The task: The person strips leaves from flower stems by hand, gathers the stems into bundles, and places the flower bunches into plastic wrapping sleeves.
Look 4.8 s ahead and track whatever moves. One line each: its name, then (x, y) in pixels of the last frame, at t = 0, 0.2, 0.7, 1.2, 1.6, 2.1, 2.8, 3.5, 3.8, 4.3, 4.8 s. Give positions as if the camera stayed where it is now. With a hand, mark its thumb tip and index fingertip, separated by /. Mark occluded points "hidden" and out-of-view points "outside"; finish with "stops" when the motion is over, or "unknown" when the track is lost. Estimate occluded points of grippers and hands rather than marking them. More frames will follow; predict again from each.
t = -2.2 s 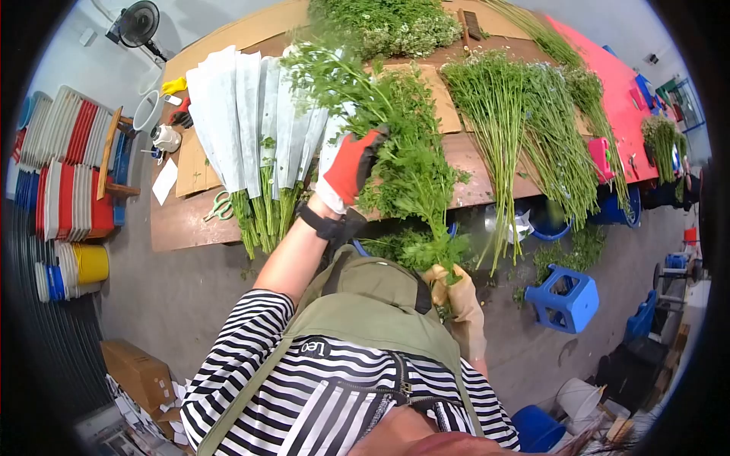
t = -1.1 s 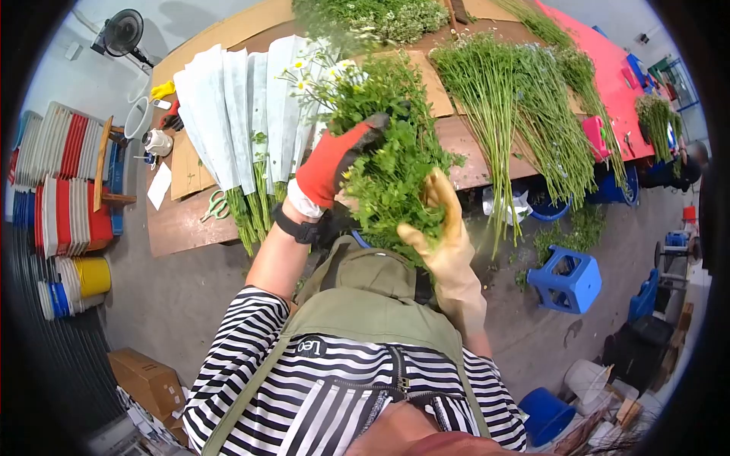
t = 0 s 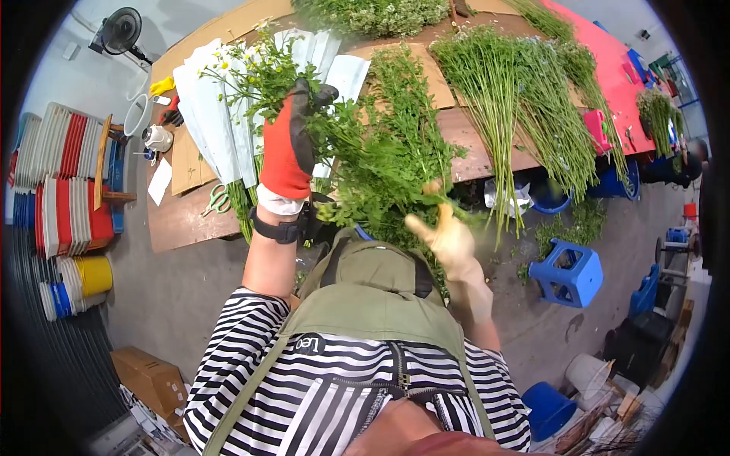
large leafy chamomile stem: (348, 154) (350, 154) (308, 172) (375, 153) (380, 154) (336, 132) (349, 117) (356, 113) (409, 101) (397, 116) (457, 98)
left hand: (298, 93)/(326, 87) (304, 99)/(333, 93) (218, 109)/(233, 97) (344, 92)/(363, 90) (353, 97)/(369, 93) (286, 60)/(300, 59) (288, 47)/(308, 45) (291, 69)/(302, 48) (410, 146)/(416, 142) (423, 150)/(423, 159) (399, 149)/(394, 138)
right hand: (412, 222)/(438, 194) (423, 194)/(424, 177) (471, 239)/(475, 245) (406, 196)/(397, 158) (403, 193)/(432, 139) (407, 215)/(411, 213) (409, 197)/(398, 187) (432, 206)/(418, 214) (446, 195)/(431, 207) (450, 202)/(458, 178) (464, 200)/(448, 211)

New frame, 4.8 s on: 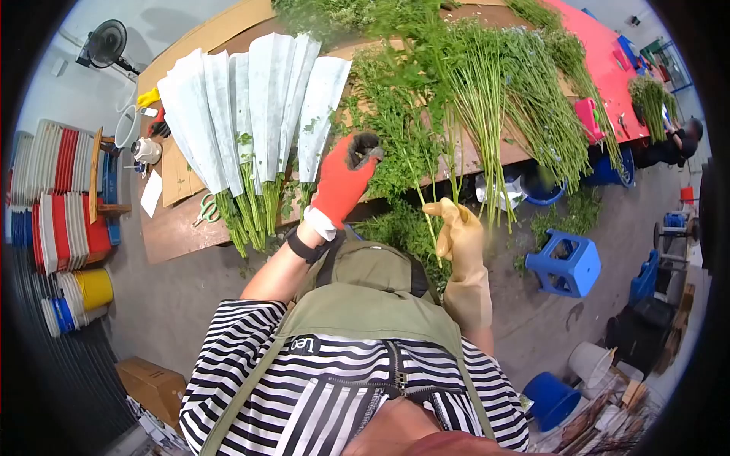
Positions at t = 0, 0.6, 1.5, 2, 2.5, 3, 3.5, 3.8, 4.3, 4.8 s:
large leafy chamomile stem: (436, 97) (406, 107) (380, 123) (430, 98) (401, 102) (384, 115) (350, 119) (383, 107) (352, 133) (393, 149)
left hand: (377, 153)/(373, 141) (385, 151)/(371, 123) (400, 165)/(393, 148) (425, 223)/(430, 204) (363, 192)/(358, 164) (330, 139)/(328, 132) (323, 126)/(317, 119) (312, 119)/(300, 93) (306, 123)/(293, 113) (385, 147)/(356, 108)
right hand: (447, 202)/(432, 213) (436, 219)/(423, 228) (430, 223)/(423, 228) (444, 211)/(430, 220) (436, 221)/(422, 231) (431, 229)/(419, 237) (417, 221)/(407, 231) (435, 216)/(423, 226) (435, 230)/(429, 227) (454, 229)/(460, 215)

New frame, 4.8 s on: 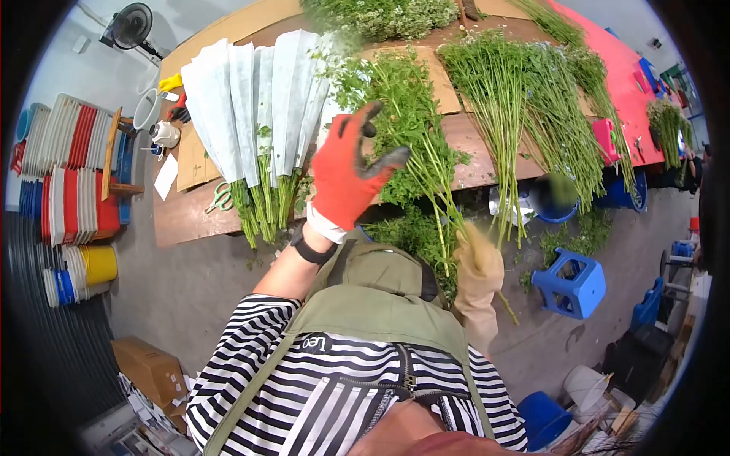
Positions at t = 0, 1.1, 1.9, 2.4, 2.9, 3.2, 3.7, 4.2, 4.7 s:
large leafy chamomile stem: (411, 154) (416, 165) (424, 162) (417, 172) (420, 178) (421, 159) (422, 146) stops
left hand: (403, 151)/(378, 110) (402, 158)/(396, 136) (382, 151)/(385, 127) (393, 149)/(377, 132) (324, 116)/(318, 111) (362, 151)/(359, 130) (409, 162)/(391, 129) (413, 155)/(408, 140) (423, 161)/(413, 134)
right hand: (465, 238)/(471, 225) (473, 234)/(486, 221) (478, 232)/(486, 227) (472, 229)/(483, 236) (474, 241)/(481, 239) (474, 246)/(479, 233) (468, 236)/(461, 242) (459, 238)/(448, 252) (463, 240)/(450, 253)

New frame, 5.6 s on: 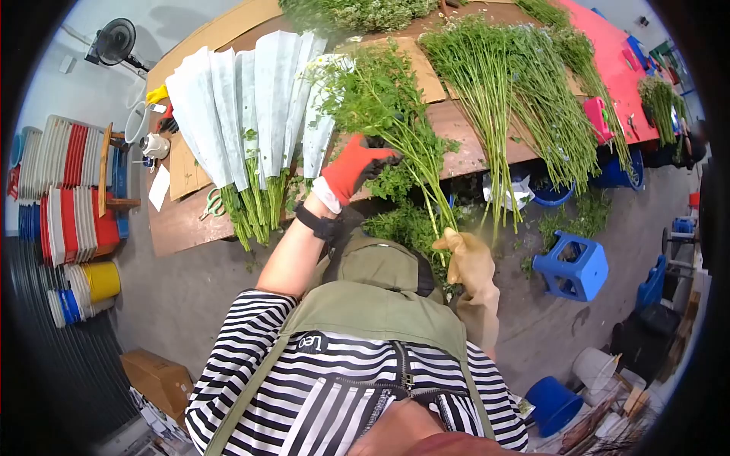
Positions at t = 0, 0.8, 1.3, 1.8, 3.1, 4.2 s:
large leafy chamomile stem: (394, 142) (392, 143) (401, 121) (431, 110) (392, 128) (444, 246)
left hand: (387, 150)/(389, 151) (386, 155)/(392, 142) (422, 175)/(421, 166) (384, 150)/(379, 122) (318, 99)/(311, 94) (421, 265)/(441, 215)
right hand: (449, 231)/(442, 248) (443, 234)/(436, 253) (444, 225)/(427, 248) (464, 226)/(446, 245) (449, 232)/(434, 252) (456, 291)/(456, 273)

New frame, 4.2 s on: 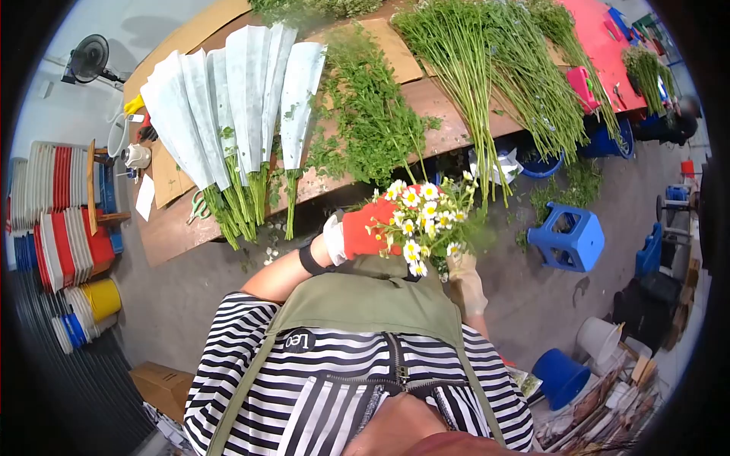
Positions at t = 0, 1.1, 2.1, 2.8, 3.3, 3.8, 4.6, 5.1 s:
large leafy chamomile stem: (431, 226) (483, 75) hidden hidden hidden hidden hidden hidden
slender leafy chamomile stem: hidden (397, 138) (385, 120) (346, 122) (353, 134) (366, 137) (337, 148) (308, 147)
left hand: (404, 247)/(422, 194) (305, 142)/(322, 133) (300, 151)/(317, 145) (363, 116)/(378, 124) (334, 110)/(350, 96) (370, 128)/(389, 130) (330, 101)/(363, 92) (272, 86)/(288, 114)
right hand: (449, 271)/(447, 252) (494, 164)/(500, 162) (420, 173)/(423, 176) (414, 207)/(425, 190) (409, 221)/(403, 223) (408, 161)/(402, 156) (403, 156)/(409, 132) (366, 198)/(371, 201)

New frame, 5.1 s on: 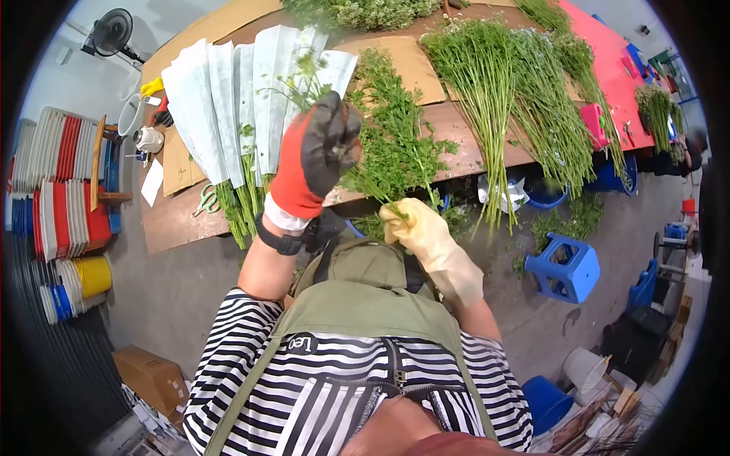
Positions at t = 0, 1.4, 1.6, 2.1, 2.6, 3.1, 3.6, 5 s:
slender leafy chamomile stem: (354, 165) (379, 132) (391, 138) (410, 146) (416, 145) (416, 143) (415, 149) (408, 154)
left hand: (321, 97)/(333, 127) (380, 149)/(377, 135) (330, 114)/(344, 112) (406, 166)/(403, 152) (395, 157)/(386, 142) (383, 175)/(379, 157) (373, 147)/(372, 127) (325, 106)/(325, 92)
right hand: (388, 217)/(391, 220) (418, 215)/(415, 203) (431, 218)/(424, 218) (440, 219)/(431, 230) (446, 221)/(438, 229) (449, 222)/(435, 234) (453, 227)/(433, 246) (449, 235)/(440, 252)

